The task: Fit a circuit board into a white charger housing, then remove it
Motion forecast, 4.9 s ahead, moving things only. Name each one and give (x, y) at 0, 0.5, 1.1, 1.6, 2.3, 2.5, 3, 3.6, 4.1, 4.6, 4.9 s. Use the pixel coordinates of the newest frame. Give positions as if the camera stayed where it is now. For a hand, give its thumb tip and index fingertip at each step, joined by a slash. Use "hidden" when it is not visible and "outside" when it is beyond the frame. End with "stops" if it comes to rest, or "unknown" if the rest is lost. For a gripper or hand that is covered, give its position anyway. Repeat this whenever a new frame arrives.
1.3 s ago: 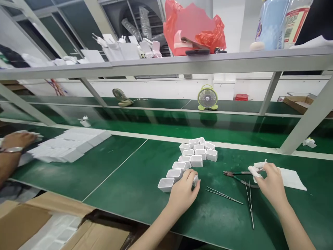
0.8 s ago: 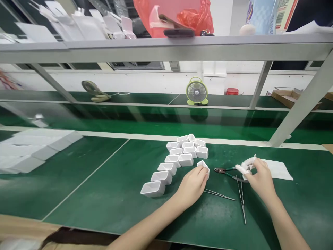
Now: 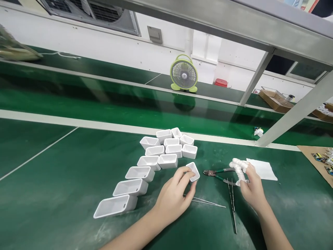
white charger housing: (193, 172) (192, 173) (192, 173) (193, 175) (193, 173) (194, 174) (195, 176) (198, 198) stops
circuit board with wired plug cap: (259, 132) (259, 132) (259, 132) (259, 132) (225, 146) (216, 148) (209, 147) (193, 199) (200, 195) (202, 195) (204, 195)
left hand: (191, 181)/(195, 178) (194, 181)/(194, 170) (193, 180)/(192, 166) (193, 180)/(192, 162) (192, 181)/(194, 163) (193, 182)/(193, 164) (195, 185)/(195, 166) (200, 205)/(203, 182) stops
right hand: (242, 178)/(232, 165) (232, 173)/(241, 186) (231, 174)/(231, 174) (228, 154)/(230, 158) (231, 131)/(236, 133) (226, 137)/(231, 137) (225, 147)/(226, 142) (224, 215)/(225, 183) (223, 214)/(226, 183) (221, 217)/(223, 183) (221, 214)/(221, 183)

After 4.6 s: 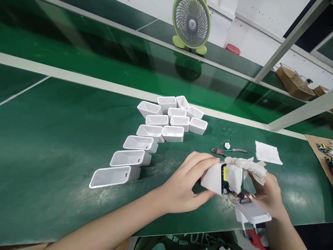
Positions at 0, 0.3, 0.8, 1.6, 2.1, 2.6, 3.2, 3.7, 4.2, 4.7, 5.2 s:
white charger housing: (213, 179) (213, 179) (214, 179) (220, 188) (221, 189) (220, 199) (220, 201) (216, 198) (220, 207) (224, 221) (220, 226)
circuit board with wired plug cap: (233, 183) (235, 181) (235, 181) (250, 204) (259, 212) (254, 239) (246, 225) (231, 236) (227, 233) (224, 230) (217, 236)
left hand: (216, 184)/(222, 162) (216, 185)/(223, 164) (215, 183)/(224, 163) (217, 201)/(229, 174) (216, 202)/(230, 175) (201, 175)/(212, 166) (218, 228)/(224, 209) (215, 215)/(213, 213) (172, 226)/(179, 208) outside/(212, 209) outside/(216, 207)
right hand: (232, 195)/(241, 166) (234, 193)/(241, 166) (234, 194)/(238, 166) (230, 215)/(227, 156) (225, 203)/(225, 155) (222, 203)/(221, 200) (220, 203)/(219, 195) (219, 208)/(217, 195) (230, 220)/(222, 219) (234, 222)/(229, 198) (227, 215)/(213, 205)

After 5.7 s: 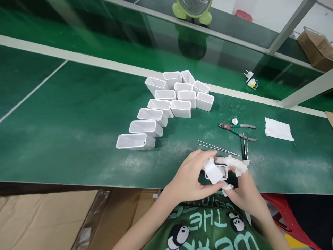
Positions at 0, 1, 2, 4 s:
white charger housing: (219, 172) (218, 169) (214, 167) (214, 166)
long metal tweezers: (218, 148) (218, 148) (242, 177) hidden
left hand: (224, 182)/(219, 154) (215, 179)/(207, 173) (220, 175)/(207, 175) (215, 176)/(203, 174)
right hand: (224, 178)/(221, 160) (242, 170)/(238, 155) (257, 195)/(256, 193) unknown

